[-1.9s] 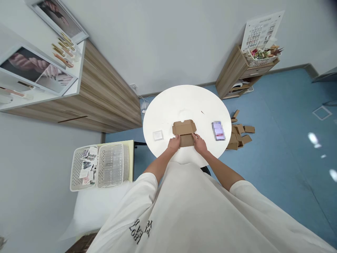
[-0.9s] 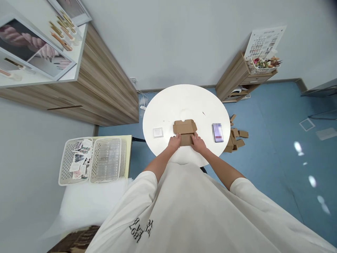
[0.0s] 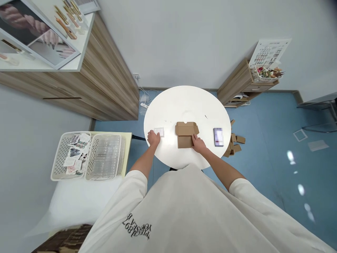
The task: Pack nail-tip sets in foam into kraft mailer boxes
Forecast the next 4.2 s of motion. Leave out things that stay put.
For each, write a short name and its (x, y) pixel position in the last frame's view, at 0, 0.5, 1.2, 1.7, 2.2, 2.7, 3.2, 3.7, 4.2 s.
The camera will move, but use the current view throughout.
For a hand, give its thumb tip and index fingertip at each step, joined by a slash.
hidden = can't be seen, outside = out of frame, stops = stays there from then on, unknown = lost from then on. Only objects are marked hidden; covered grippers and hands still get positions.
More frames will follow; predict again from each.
white foam-wrapped nail-tip set: (159, 131) (160, 132) (190, 142) (195, 142) (193, 145) stops
left hand: (158, 133)/(155, 131) (160, 135)/(155, 133) (184, 143)/(183, 138) (186, 146)/(188, 144) (180, 140)/(181, 138) (179, 134)/(175, 128) (181, 136)/(177, 130) (180, 129)/(177, 127) (178, 128)/(180, 132)
right hand: (194, 147)/(192, 135) (194, 147)/(191, 135) (193, 146)/(192, 136) (193, 147)/(192, 136) (195, 142)/(197, 134) (196, 133)/(198, 127) (194, 136)/(193, 132) (198, 131)/(198, 128) (203, 129)/(195, 131)

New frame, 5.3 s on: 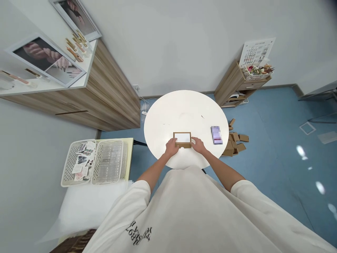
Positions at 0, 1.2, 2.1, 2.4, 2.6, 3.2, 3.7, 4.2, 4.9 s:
kraft mailer box with white label: (183, 140) (184, 136) (184, 136) (184, 136) (183, 136) (183, 137) (184, 141) (184, 142) (212, 135)
left hand: (179, 147)/(178, 140) (175, 138)/(175, 133) (176, 139)/(176, 131) (175, 145)/(176, 133) (175, 145)/(176, 133) (176, 144)/(175, 133) (176, 152)/(178, 146) (178, 151)/(179, 147) (207, 145)/(208, 140)
right hand: (191, 144)/(191, 138) (194, 137)/(192, 132) (192, 138)/(191, 132) (190, 143)/(191, 134) (191, 141)/(192, 133) (191, 138)/(193, 132) (192, 147)/(193, 141) (191, 147)/(191, 143) (219, 142)/(218, 139)

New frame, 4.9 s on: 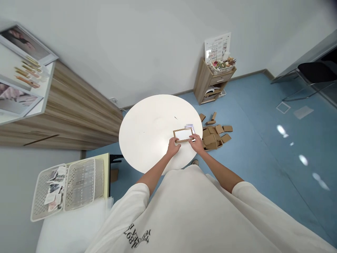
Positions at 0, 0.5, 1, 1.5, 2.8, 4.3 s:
kraft mailer box with white label: (183, 135) (211, 130) hidden hidden hidden hidden
left hand: (179, 146)/(179, 140) (207, 140)/(207, 135) (221, 139)/(218, 131) (215, 142)/(214, 134) (159, 163)/(158, 155) (93, 182)/(92, 174)
right hand: (190, 140)/(189, 138) (217, 135)/(216, 134) (229, 139)/(228, 137) (221, 140)/(219, 138) (171, 154)/(168, 152) (105, 170)/(104, 169)

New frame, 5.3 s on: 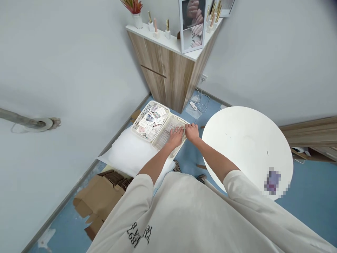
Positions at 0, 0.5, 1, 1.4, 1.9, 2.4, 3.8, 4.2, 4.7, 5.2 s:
clear hinged plastic case: hidden hidden (187, 128) (215, 141) (244, 169) (245, 173) (245, 172) (247, 171) (249, 174) (247, 174)
left hand: (180, 138)/(184, 129) (179, 138)/(184, 131) (182, 134)/(186, 128) (209, 141)/(214, 134) (237, 168)/(240, 162) (237, 180)/(238, 172) (237, 178)/(237, 172) (238, 179)/(239, 169) (242, 174)/(243, 167) (240, 170)/(240, 168)
right hand: (187, 130)/(186, 128) (186, 128)/(185, 127) (193, 128)/(193, 127) (220, 144)/(219, 141) (246, 172)/(243, 167) (244, 184)/(240, 174) (245, 178)/(240, 170) (241, 182)/(241, 173) (250, 178)/(246, 173) (249, 176)/(243, 174)

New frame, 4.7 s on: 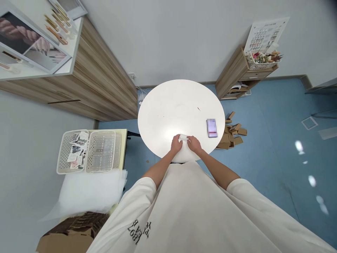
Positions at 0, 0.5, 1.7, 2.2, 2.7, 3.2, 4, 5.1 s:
left hand: (181, 141)/(181, 135) (179, 138)/(180, 137) (180, 137)/(181, 137) (179, 140)/(179, 138) (179, 139)/(177, 137) (177, 146)/(177, 142) (172, 149)/(174, 146) (90, 171)/(91, 165)
right hand: (189, 140)/(187, 138) (187, 139)/(185, 140) (187, 138)/(185, 138) (189, 141)/(186, 143) (188, 138)/(184, 136) (188, 140)/(186, 135) (191, 149)/(189, 145) (125, 158)/(122, 157)

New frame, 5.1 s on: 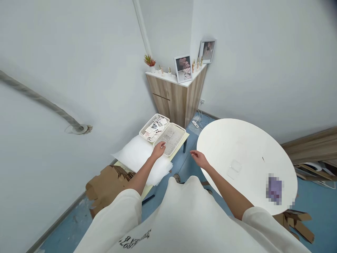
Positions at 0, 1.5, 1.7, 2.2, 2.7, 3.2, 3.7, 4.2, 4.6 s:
card of dark nail tips: hidden hidden hidden hidden (173, 128) (213, 151) (239, 170) (239, 176) (234, 173)
left hand: (165, 147)/(167, 143) (154, 138)/(156, 136) (154, 136)/(156, 133) (152, 132)/(154, 130) (171, 127)/(170, 125) (210, 148)/(209, 146) (230, 166)/(230, 164) (229, 172)/(229, 169) (230, 173)/(230, 170)
right hand: (193, 154)/(190, 152) (173, 142)/(171, 141) (174, 142)/(172, 141) (176, 143)/(174, 142) (183, 140)/(182, 139) (217, 154)/(216, 153) (244, 173)/(243, 174) (243, 180)/(242, 180) (240, 178)/(238, 176)

